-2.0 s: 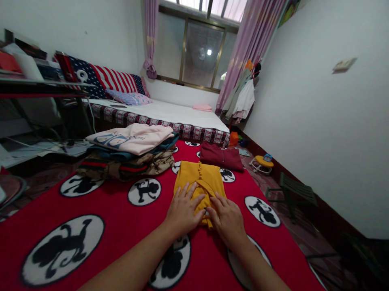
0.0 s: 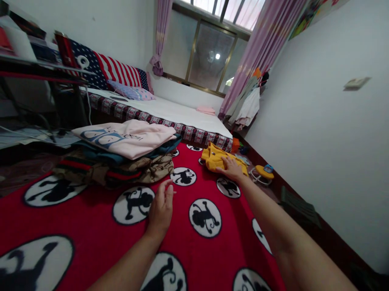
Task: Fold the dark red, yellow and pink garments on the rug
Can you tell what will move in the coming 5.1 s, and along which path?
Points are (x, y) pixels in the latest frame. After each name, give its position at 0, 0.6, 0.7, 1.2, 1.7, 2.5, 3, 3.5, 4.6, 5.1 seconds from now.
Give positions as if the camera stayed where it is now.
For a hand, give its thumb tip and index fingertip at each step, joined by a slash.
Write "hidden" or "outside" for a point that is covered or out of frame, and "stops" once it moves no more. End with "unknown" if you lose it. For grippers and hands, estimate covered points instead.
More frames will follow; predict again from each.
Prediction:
yellow garment: (221, 149) (226, 167) stops
pale pink hoodie: (126, 137) (126, 137) (126, 137) (126, 137) (132, 137) (174, 208) (181, 213) (259, 260) outside outside
left hand: (170, 186)/(172, 182) (175, 189)/(176, 184) (176, 190)/(176, 184) (181, 187)/(187, 182) (145, 149)/(134, 142) outside (153, 217)/(159, 188) (189, 223)/(196, 191) (157, 284)/(171, 256) (73, 220)/(79, 207)

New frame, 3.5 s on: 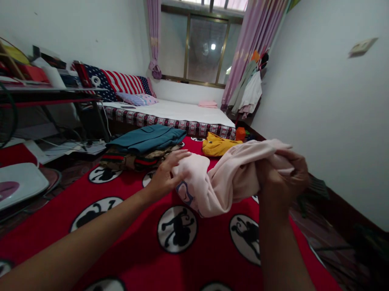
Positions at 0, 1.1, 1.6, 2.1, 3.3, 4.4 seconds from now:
pale pink hoodie: (225, 178) (193, 225) (188, 227) (207, 214) (202, 217) (203, 212)
left hand: (190, 173)/(193, 156) (178, 218)/(185, 205) (129, 172)/(128, 171) unknown
right hand: (260, 154)/(275, 151) (210, 198)/(195, 182) (246, 195)/(246, 197) (274, 154)/(285, 148) outside (249, 165)/(251, 159)

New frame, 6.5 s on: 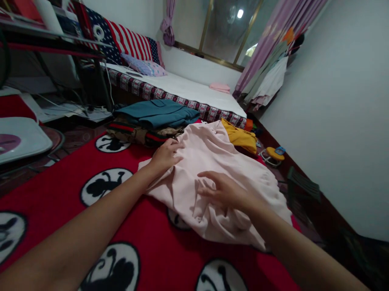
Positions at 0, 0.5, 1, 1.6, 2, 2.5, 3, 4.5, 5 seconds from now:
pale pink hoodie: (210, 178) (217, 198) (205, 194) (205, 189) (203, 191) (208, 196) (212, 210) (208, 199) (197, 201)
left hand: (182, 159)/(185, 150) (185, 208)/(168, 231) (170, 161)/(167, 147) (163, 162)/(166, 154) (157, 174)/(161, 171) (143, 224)/(166, 211) (137, 249)/(148, 234) (216, 154)/(216, 142) (184, 145)/(188, 137)
right hand: (199, 190)/(198, 176) outside/(228, 260) (272, 182)/(279, 177) (282, 153)/(281, 146) (273, 181)/(268, 175) (281, 230)/(273, 222) outside (224, 188)/(222, 179) (224, 187)/(222, 180)

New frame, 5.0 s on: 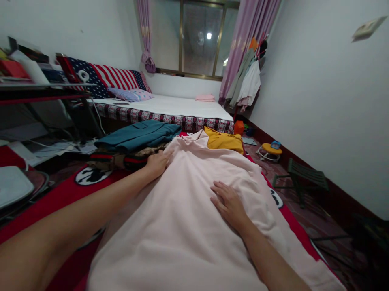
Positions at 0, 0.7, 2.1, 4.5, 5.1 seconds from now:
pale pink hoodie: (188, 218) (195, 224) (205, 221) (200, 199) (194, 188)
left hand: (167, 161)/(171, 152) (183, 183)/(184, 171) (184, 183)/(180, 170) (152, 187)/(157, 176) (141, 203)/(138, 179)
right hand: (212, 197)/(210, 189) (213, 197)/(211, 188) (246, 165)/(252, 160) (317, 251)/(316, 245) (277, 212)/(276, 202)

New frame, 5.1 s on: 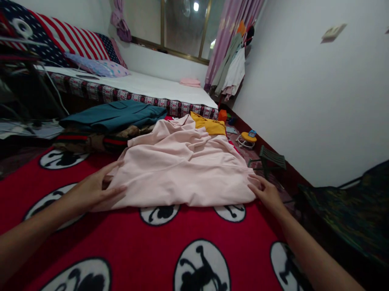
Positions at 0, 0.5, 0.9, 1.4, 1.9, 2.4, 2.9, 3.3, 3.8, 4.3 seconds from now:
left hand: (128, 184)/(123, 162) (116, 197)/(118, 188) (161, 155)/(157, 149) (153, 147)/(152, 145) (186, 185)/(191, 180) (181, 166)/(180, 170) (177, 167)/(175, 172) (162, 151)/(155, 132) (131, 195)/(136, 198) (122, 191)/(126, 194)
right hand: (250, 184)/(249, 178) (254, 183)/(251, 180) (216, 171)/(216, 169) (221, 167)/(221, 171) (224, 170)/(223, 166) (208, 148)/(205, 145) (187, 139)/(185, 134) (220, 105)/(216, 103) (252, 190)/(247, 184) (255, 187)/(249, 187)

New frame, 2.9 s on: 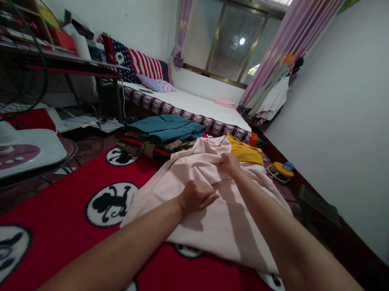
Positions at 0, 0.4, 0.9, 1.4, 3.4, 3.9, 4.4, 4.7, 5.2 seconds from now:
pale pink hoodie: (210, 198) (224, 201) (215, 200) (216, 198) (211, 233) (215, 230) (213, 223) (209, 219) (213, 214)
left hand: (217, 195)/(212, 197) (204, 173)/(202, 152) (168, 209)/(171, 214) (161, 202)/(163, 206) unknown
right hand: (223, 161)/(221, 156) (276, 139)/(272, 136) (305, 253)/(298, 241) (311, 251)/(301, 247) outside (268, 195)/(267, 187) (280, 191)/(282, 189) (247, 176)/(248, 171) (236, 178)/(233, 176)

